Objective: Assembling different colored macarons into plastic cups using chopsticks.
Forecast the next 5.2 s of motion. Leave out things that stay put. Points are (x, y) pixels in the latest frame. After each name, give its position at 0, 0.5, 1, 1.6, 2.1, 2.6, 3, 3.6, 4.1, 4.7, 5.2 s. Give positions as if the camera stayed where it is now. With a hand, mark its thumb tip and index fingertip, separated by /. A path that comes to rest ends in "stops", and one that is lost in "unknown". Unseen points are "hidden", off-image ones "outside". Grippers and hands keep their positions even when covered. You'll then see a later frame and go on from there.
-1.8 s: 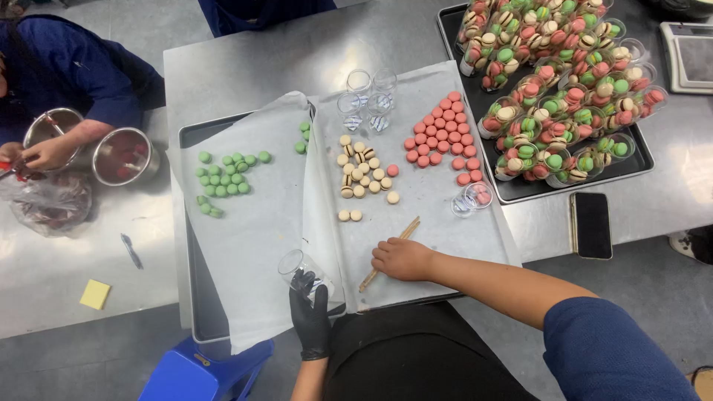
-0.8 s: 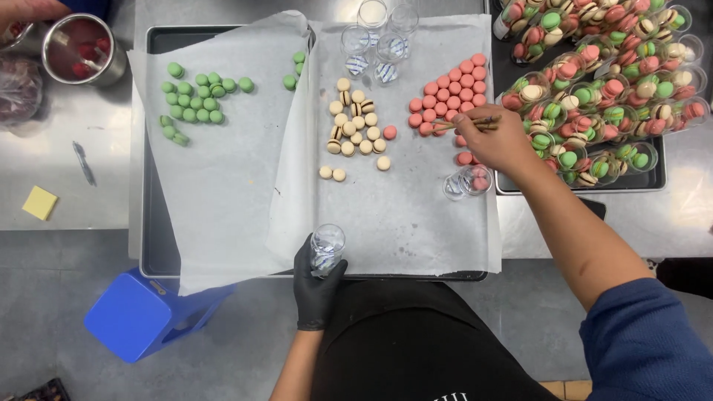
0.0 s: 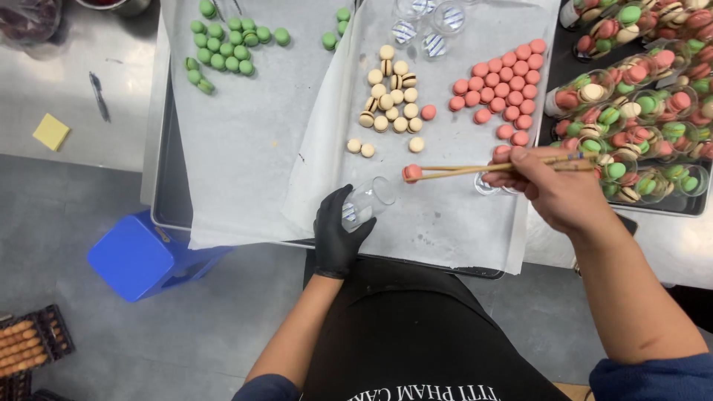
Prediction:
clear plastic cup: (367, 202) (395, 210) (367, 208) (358, 206) (367, 210) (326, 215) (285, 216) (248, 203) (297, 188) (357, 205) (369, 206)
pair of wooden chopsticks: (501, 167) (456, 216) (473, 157) (469, 155) (439, 205) (434, 188) (294, 114) (282, 82) (377, 182) (479, 190) (446, 170)
pink macaron: (412, 173) (381, 212) (357, 212) (346, 214) (353, 211) (324, 211) (280, 214) (245, 204) (292, 188) (365, 207) (374, 198)
cream macaron: (416, 144) (416, 144) (416, 144) (405, 150) (367, 203) (325, 219) (292, 223) (264, 216) (295, 196) (360, 217) hidden
green macaron: (246, 67) (246, 67) (246, 67) (246, 67) (246, 67) (246, 67) (246, 67) (245, 79) (299, 182) (355, 204) (366, 198)
left hand: (372, 220)/(348, 187) (394, 225)/(377, 189) (372, 222)/(349, 192) (363, 223)/(338, 192) (372, 226)/(347, 193) (340, 225)/(306, 199) (294, 228)/(260, 203) (261, 215)/(228, 191) (306, 201)/(274, 173) (372, 223)/(354, 193) (379, 223)/(362, 185)
right hand: (518, 148)/(496, 159) (458, 207)/(443, 210) (479, 147)/(469, 150) (472, 147)/(463, 150) (454, 194)/(438, 198) (448, 186)/(431, 189) (300, 108)/(296, 113) (284, 72)/(282, 78) (401, 169)/(381, 174) (515, 183)/(494, 182) (453, 169)/(445, 168)

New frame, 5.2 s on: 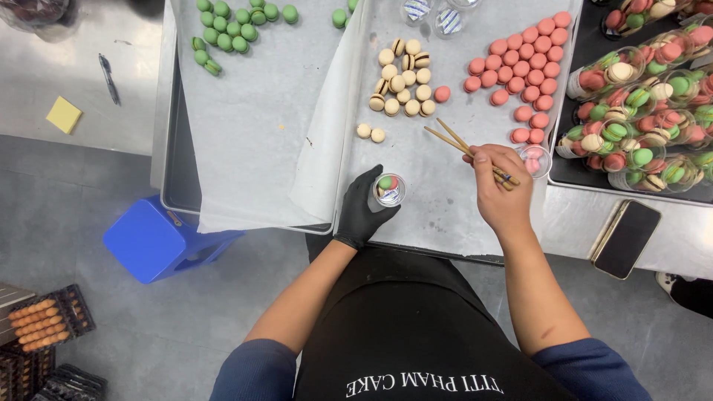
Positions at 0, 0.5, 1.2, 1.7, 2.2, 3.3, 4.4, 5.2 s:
pair of wooden chopsticks: (472, 154) (486, 163) (500, 194) (469, 139) (468, 131) (451, 137) (465, 207) (486, 116)
green macaron: (384, 183) (381, 180) (377, 182) (374, 182) (374, 185) (376, 185) (382, 193) (373, 196)
cream macaron: (428, 107) (428, 107) (428, 107) (428, 107) (430, 110) (428, 109) (392, 189) (382, 187)
right hand: (481, 153)/(471, 151) (500, 163)/(488, 161) (534, 180)/(508, 189) (481, 137)/(472, 137) (469, 125)/(467, 126) (449, 143)/(450, 137) (480, 203)/(469, 202) (502, 112)/(491, 109)

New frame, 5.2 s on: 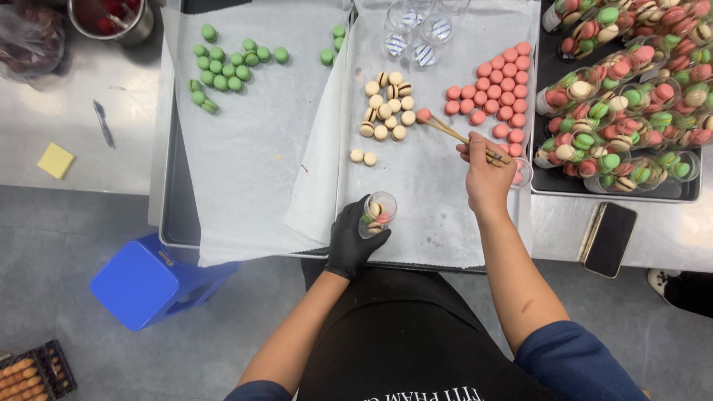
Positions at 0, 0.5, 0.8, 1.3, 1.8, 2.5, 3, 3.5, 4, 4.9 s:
clear plastic cup: (377, 214) (374, 209) (378, 204) (377, 210) (327, 219) (290, 229) (289, 215) (288, 221) (284, 216) (363, 213)
pair of wooden chopsticks: (466, 140) (483, 164) (477, 207) (444, 214) (360, 131) (260, 111) (297, 113) (285, 121) (321, 125) (491, 175)
cream macaron: (374, 209) (371, 205) (373, 200) (373, 204) (320, 213) (274, 228) (277, 212) (276, 219) (271, 215) (349, 204)
pink macaron: (423, 115) (413, 140) (389, 202) (380, 210) (324, 224) (283, 236) (284, 223) (283, 228) (279, 225) (350, 216)
green macaron: (235, 84) (235, 84) (235, 84) (235, 84) (235, 84) (229, 93) (248, 118) (245, 125) (259, 141) (364, 212)
left hand: (387, 233)/(370, 198) (385, 226)/(365, 191) (388, 221)/(366, 187) (391, 222)/(367, 190) (350, 229)/(321, 207) (310, 235)/(280, 219) (309, 223)/(281, 210) (309, 229)/(280, 215) (303, 226)/(278, 212) (368, 226)/(348, 191)
right hand: (479, 136)/(470, 135) (513, 157)/(502, 159) (507, 198)/(490, 198) (451, 212)/(441, 210) (377, 120)/(366, 127) (263, 126)/(259, 118) (304, 113)/(303, 114) (287, 119)/(286, 121) (335, 108)/(331, 114) (542, 167)/(519, 174)

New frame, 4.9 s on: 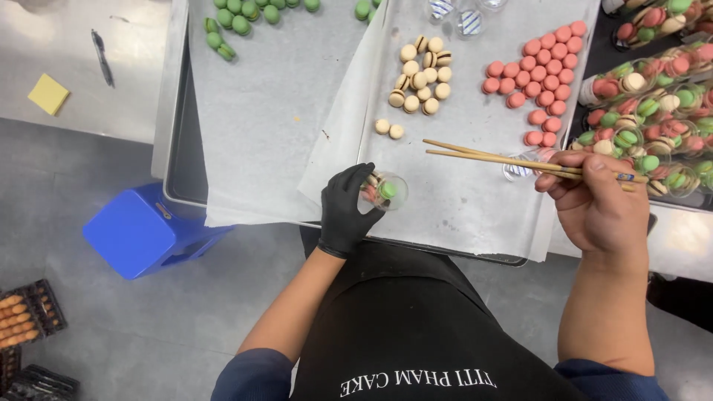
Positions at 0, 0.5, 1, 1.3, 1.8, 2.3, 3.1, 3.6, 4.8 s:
clear plastic cup: (383, 190) (408, 195) (403, 193) (399, 188) (401, 193) (388, 212) (265, 205) (303, 165) (348, 194)
pair of wooden chopsticks: (533, 165) (573, 172) (580, 173) (530, 194) (554, 158) (432, 99) (330, 21) (368, 161) (525, 344)
cream macaron: (373, 180) (409, 185) (404, 184) (398, 180) (400, 184) (385, 203) (259, 202) hidden hidden
pink macaron: (371, 193) (403, 195) (399, 194) (395, 191) (397, 194) (384, 215) (264, 212) (300, 171) hidden
green macaron: (387, 190) (419, 196) (415, 191) (411, 186) (413, 190) (399, 209) (267, 203) (306, 166) (365, 197)
green macaron: (312, 3) (312, 3) (312, 3) (312, 3) (312, 3) (312, 3) (302, 30) (303, 153) (341, 180)
left hand: (386, 205)/(370, 166) (419, 214)/(411, 167) (418, 208)/(410, 171) (416, 202)/(401, 164) (414, 207)/(402, 167) (400, 226)/(385, 186) (286, 213)/(255, 189) (319, 180)/(295, 145) (369, 215)/(353, 172)
right hand: (593, 161)/(565, 167) (633, 175)/(607, 179) (628, 174)/(603, 173) (541, 185)/(528, 185) (561, 158)/(552, 159) (445, 98)/(434, 98) (333, 7)/(335, 16) (400, 150)/(388, 153) (488, 384)/(498, 338)

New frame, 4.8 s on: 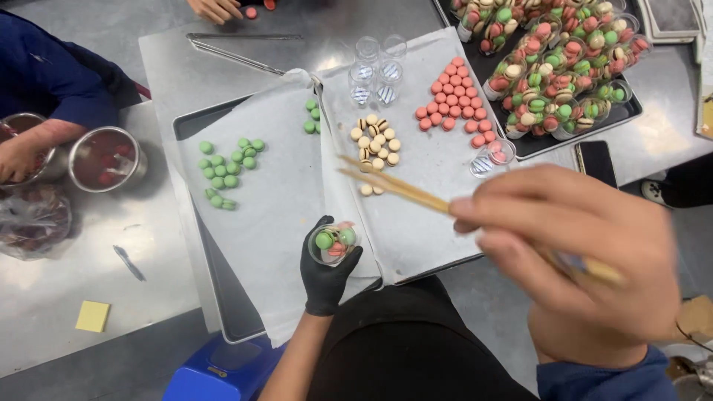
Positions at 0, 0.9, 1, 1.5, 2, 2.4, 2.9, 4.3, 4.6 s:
clear plastic cup: (333, 243) (337, 235) (331, 235) (330, 244) (325, 248) (316, 240) (312, 233) (300, 242) (297, 245)
pair of wooden chopsticks: (474, 217) (459, 148) (454, 141) (454, 134) (469, 140) (435, 176) (385, 238) (304, 233) (303, 211)
green macaron: (346, 236) (345, 229) (339, 228) (339, 235) (333, 240) (322, 230) hidden (304, 235) (303, 235)
green macaron: (323, 239) (334, 232) (327, 232) (325, 240) (319, 246) (315, 239) (310, 231) (300, 238) (301, 238)
pink macaron: (448, 123) (448, 123) (448, 123) (448, 123) (437, 115) (355, 159) (287, 233) (302, 245) (296, 251)
left hand: (359, 250)/(328, 224) (354, 243)/(327, 211) (351, 243)/(322, 212) (350, 249)/(321, 220) (344, 251)/(313, 225) (333, 239)/(298, 221) (333, 238)/(294, 219) (317, 249)/(285, 229) (313, 253)/(290, 225)
right hand: (472, 256)/(459, 226) (455, 162)/(457, 154) (449, 155)/(452, 145) (450, 150)/(450, 141) (485, 141)/(475, 140) (475, 173)/(458, 174) (414, 240)/(401, 235) (302, 235)/(302, 229) (290, 195)/(303, 203)

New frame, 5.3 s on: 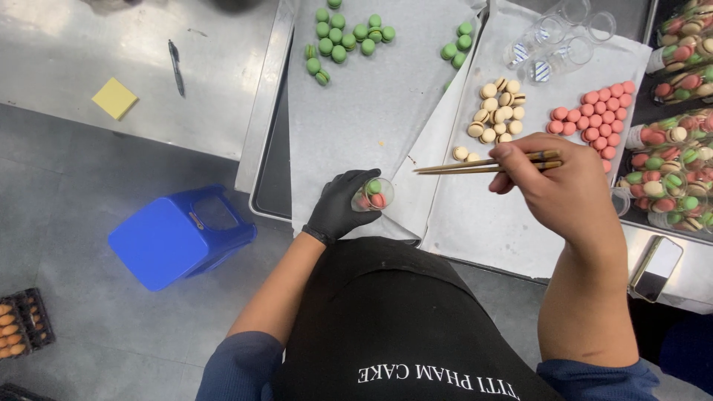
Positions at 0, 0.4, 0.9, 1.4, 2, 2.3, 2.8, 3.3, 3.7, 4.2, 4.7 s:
pair of wooden chopsticks: (488, 165) (510, 205) (511, 210) (508, 218) (507, 218) (507, 218) (502, 220) (424, 212) (440, 201) (439, 202) (477, 193)
pink macaron: (378, 200) (371, 197) (372, 200) (374, 199) (374, 200) (377, 196) (374, 193) (370, 194) (382, 204) (382, 203) (394, 187)
left hand: (382, 215)/(379, 174) (376, 213)/(364, 169) (372, 220)/(373, 182) (373, 213)/(366, 184) (372, 211)/(362, 190) (373, 205)/(373, 188) (364, 210)/(353, 180) (378, 203)/(364, 163) (386, 212)/(387, 173) (385, 215)/(386, 176) (386, 212)/(378, 172)
right hand: (494, 155)/(488, 164) (513, 194)/(516, 200) (516, 201)/(516, 206) (513, 209)/(511, 213) (511, 210)/(509, 214) (511, 210)/(508, 213) (510, 213)/(504, 215) (423, 214)/(418, 206) (443, 195)/(435, 195) (447, 192)/(436, 200) (507, 184)/(488, 188)

